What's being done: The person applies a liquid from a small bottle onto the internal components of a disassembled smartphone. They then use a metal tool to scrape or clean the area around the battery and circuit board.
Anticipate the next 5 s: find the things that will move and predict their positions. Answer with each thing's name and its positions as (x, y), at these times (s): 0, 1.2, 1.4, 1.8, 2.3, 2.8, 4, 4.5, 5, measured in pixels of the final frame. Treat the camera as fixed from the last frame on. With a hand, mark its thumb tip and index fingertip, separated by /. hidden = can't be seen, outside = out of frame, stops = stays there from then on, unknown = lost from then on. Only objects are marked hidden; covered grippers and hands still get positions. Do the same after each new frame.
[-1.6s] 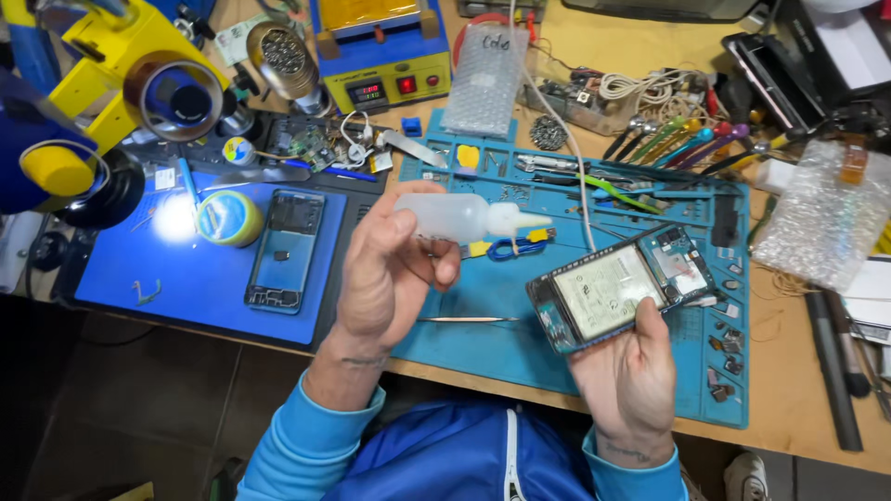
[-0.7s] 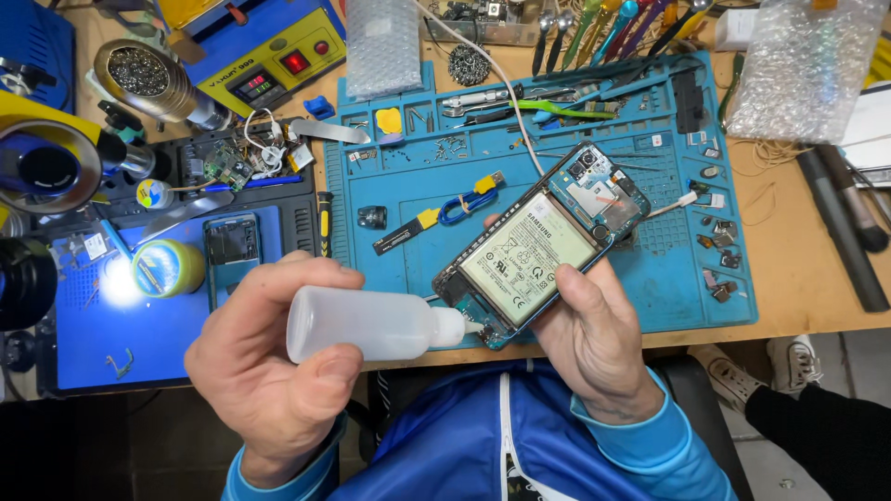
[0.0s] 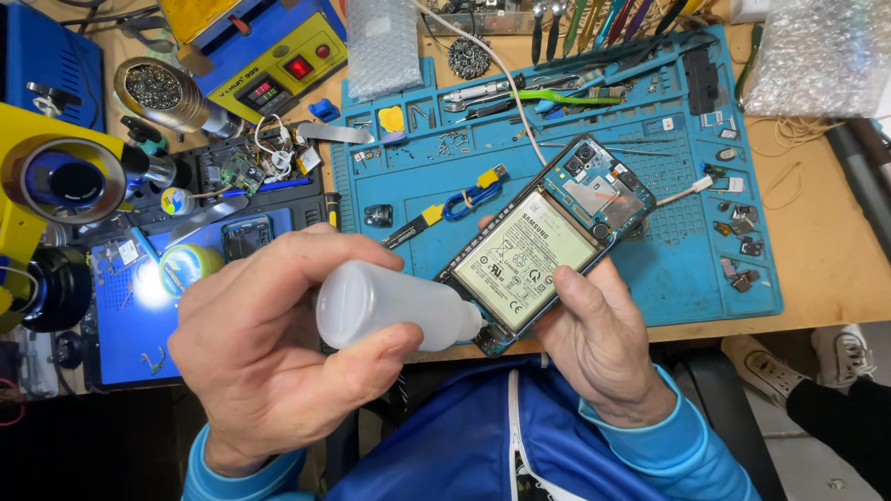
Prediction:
translucent plastic squeeze bottle with needle tip: (397, 310) (331, 276) (334, 281) (361, 298) (405, 322) (431, 345) (296, 243) (285, 279) (328, 286)
opened Samsung smartphone with exposed battery: (546, 244) (541, 262) (543, 262) (553, 262) (552, 257) (553, 258) (555, 262) (550, 253) (551, 253)
left hand: (410, 334)/(380, 274) (341, 283)/(296, 229) (342, 288)/(297, 233) (367, 313)/(330, 248) (424, 347)/(371, 278) (454, 384)/(413, 305) (214, 248)/(269, 209) (272, 345)/(270, 231) (323, 339)/(303, 240)
right hand: (564, 279)/(550, 216) (576, 287)/(534, 221) (575, 290)/(533, 226) (582, 293)/(545, 226) (578, 293)/(545, 230) (582, 294)/(551, 223) (584, 299)/(556, 232) (578, 283)/(555, 220) (577, 289)/(551, 226)

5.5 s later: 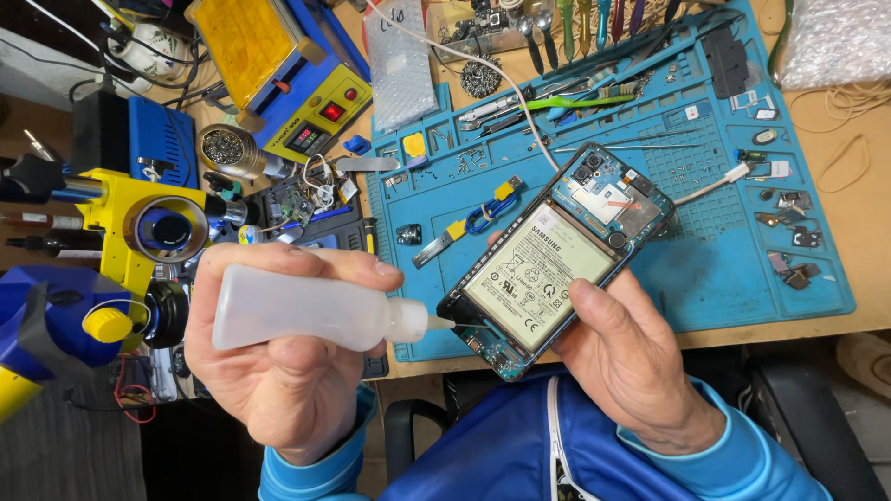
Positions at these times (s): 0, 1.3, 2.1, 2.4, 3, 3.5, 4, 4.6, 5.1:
translucent plastic squeeze bottle with needle tip: (317, 312) (343, 323) (374, 331) (384, 332) (370, 324) (347, 313) (326, 293) (314, 258) (369, 244)
opened Samsung smartphone with exposed battery: (555, 262) (555, 262) (561, 263) (562, 262) (565, 267) (566, 269) (566, 272) (582, 262) (598, 229)
left hand: (294, 352)/(305, 278) (329, 358)/(330, 291) (377, 365)/(366, 299) (389, 364)/(379, 301) (376, 354)/(365, 291) (351, 345)/(336, 281) (333, 314)/(319, 260) (290, 273)/(304, 219) (336, 263)/(368, 237)
right hand: (582, 298)/(557, 235) (580, 299)/(555, 236) (584, 299)/(559, 230) (583, 298)/(555, 230) (589, 305)/(563, 230) (588, 309)/(559, 234) (592, 312)/(565, 236) (605, 301)/(584, 232) (609, 247)/(608, 189)

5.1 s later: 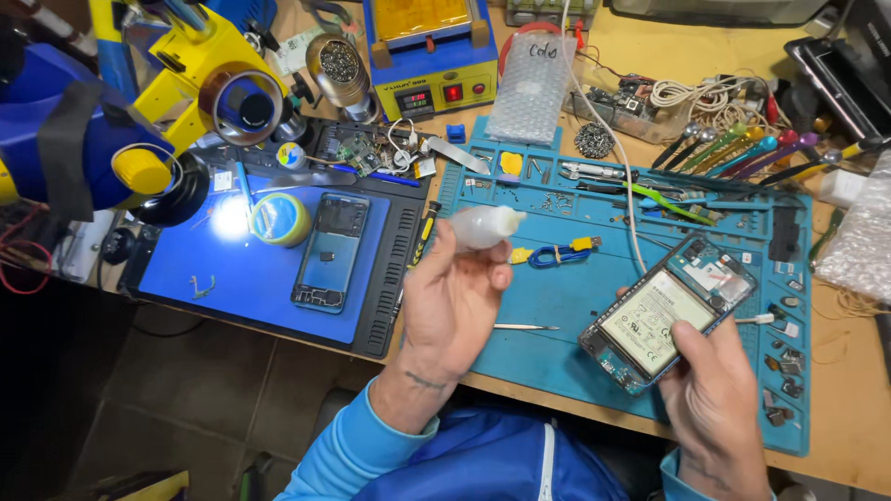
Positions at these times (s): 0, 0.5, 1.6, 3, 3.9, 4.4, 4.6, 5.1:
translucent plastic squeeze bottle with needle tip: (482, 227) (480, 247) (671, 321) (653, 322) (645, 326) (635, 344) (631, 352) (644, 366)
opened Samsung smartphone with exposed battery: (667, 312) (636, 325) (643, 321) (642, 339) (646, 345) (652, 345) stops
left hand: (441, 229)/(481, 220) (492, 265)/(474, 231) (741, 407)/(664, 277) (696, 379)/(659, 267) (693, 379)/(671, 269) (688, 382)/(668, 283) (685, 401)/(670, 293) (706, 411)/(684, 303)
right hand: (681, 332)/(684, 283) (647, 341)/(655, 301) (652, 366)/(657, 288) (643, 396)/(659, 304) (640, 410)/(667, 319) (648, 412)/(675, 319) (651, 410)/(674, 315) (666, 406)/(680, 310)

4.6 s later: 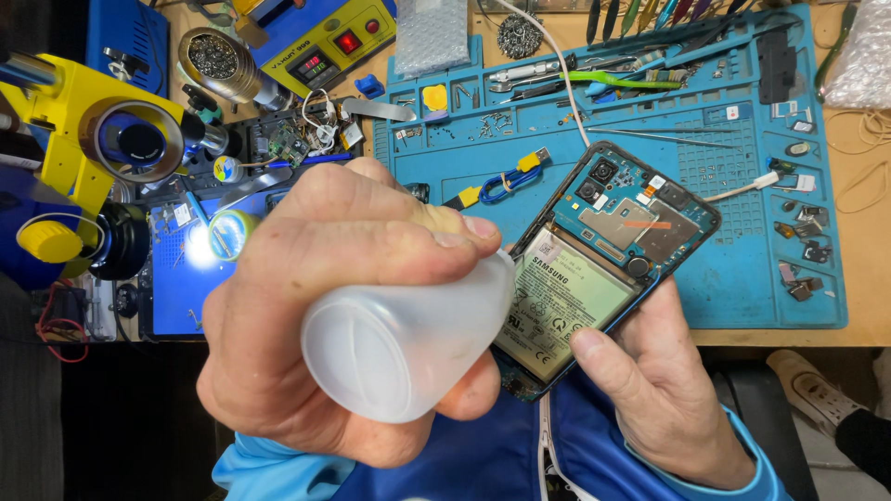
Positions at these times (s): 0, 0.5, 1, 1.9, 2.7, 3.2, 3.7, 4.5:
translucent plastic squeeze bottle with needle tip: (406, 335) (418, 350) (416, 380) (417, 385) (418, 389) (416, 407) (409, 446) (439, 406)
opened Samsung smartphone with exposed battery: (583, 271) (587, 273) (587, 272) (585, 272) (588, 271) (594, 268) (604, 261) (586, 280)
left hand: (498, 370)/(443, 250) (513, 379)/(457, 259) (488, 444)/(457, 284) (495, 448)/(462, 291) (509, 434)/(464, 294) (508, 438)/(467, 318) (488, 464)/(467, 352) (547, 420)/(491, 310)
right hand: (584, 347)/(605, 229) (596, 340)/(611, 221) (601, 331)/(609, 215) (602, 330)/(599, 213) (603, 327)/(599, 212) (606, 324)/(597, 209) (621, 318)/(615, 205) (599, 346)/(604, 225)

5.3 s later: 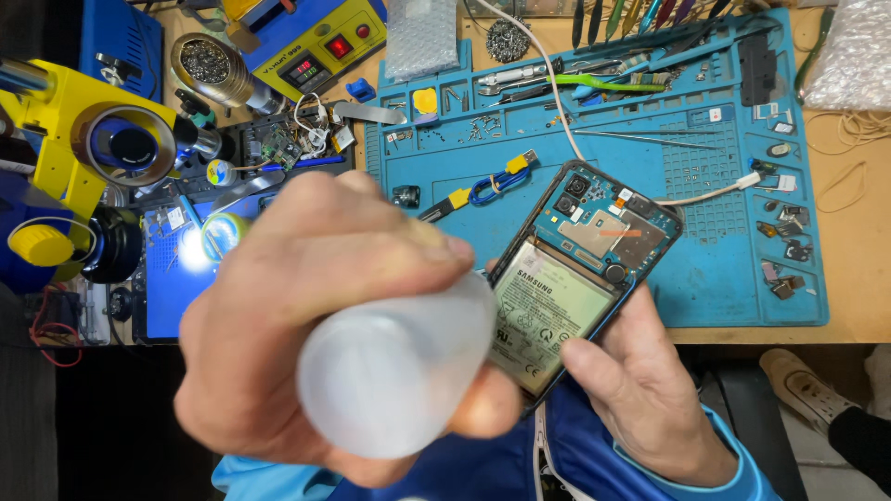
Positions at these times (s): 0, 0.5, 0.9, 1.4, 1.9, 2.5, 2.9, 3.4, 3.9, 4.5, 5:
translucent plastic squeeze bottle with needle tip: (398, 365) (462, 377) (496, 375) (521, 393) (539, 409) (549, 430) (541, 439) (536, 448) (553, 440) (504, 441) (502, 436)
opened Samsung smartphone with exposed battery: (560, 288) (559, 265) (564, 260) (574, 258) (578, 256) (589, 253) (594, 248) (607, 243) (606, 250) (616, 244) (625, 243)
left hand: (513, 406)/(435, 256) (516, 438)/(462, 337) (542, 428)/(498, 356) (578, 464)/(522, 365) (596, 470)/(544, 386) (529, 436)/(515, 431) (531, 440)/(506, 441) (523, 454)/(510, 447) (533, 434)/(521, 440) (486, 455)/(474, 424) (480, 448)/(475, 418)
right hand: (571, 353)/(586, 240) (688, 309)/(553, 228) (693, 313)/(556, 225) (710, 317)/(561, 225) (721, 316)/(575, 219) (748, 305)/(591, 205) (759, 293)/(586, 200) (779, 286)/(602, 191) (770, 315)/(606, 198) (791, 295)/(613, 195) (799, 308)/(627, 191)

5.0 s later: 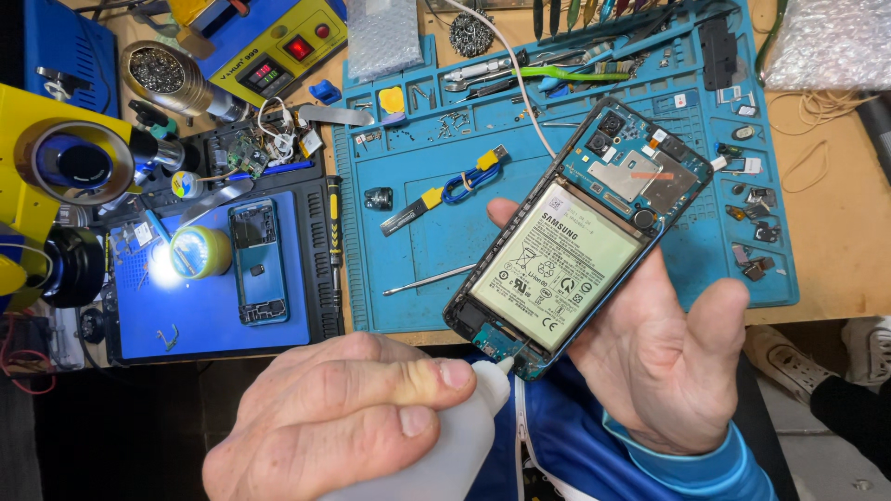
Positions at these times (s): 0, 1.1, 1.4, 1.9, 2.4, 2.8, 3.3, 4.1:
translucent plastic squeeze bottle with needle tip: (445, 448) (431, 441) (360, 400) (337, 262) (276, 273) (384, 296) (340, 295) (378, 302)
opened Samsung smartphone with exposed battery: (578, 238) (585, 243) (570, 243) (549, 263) (558, 264) (564, 265) (515, 262) (519, 253)
left hand: (420, 463)/(420, 431) (438, 434)/(447, 388) (453, 408)/(373, 335) (308, 270)/(328, 249) (272, 301)/(307, 256) (418, 285)/(391, 294) (390, 297)/(362, 300) (422, 312)/(414, 305)
right hand: (742, 297)/(581, 184) (734, 305)/(591, 188) (726, 274)/(563, 190) (664, 250)/(536, 220) unknown

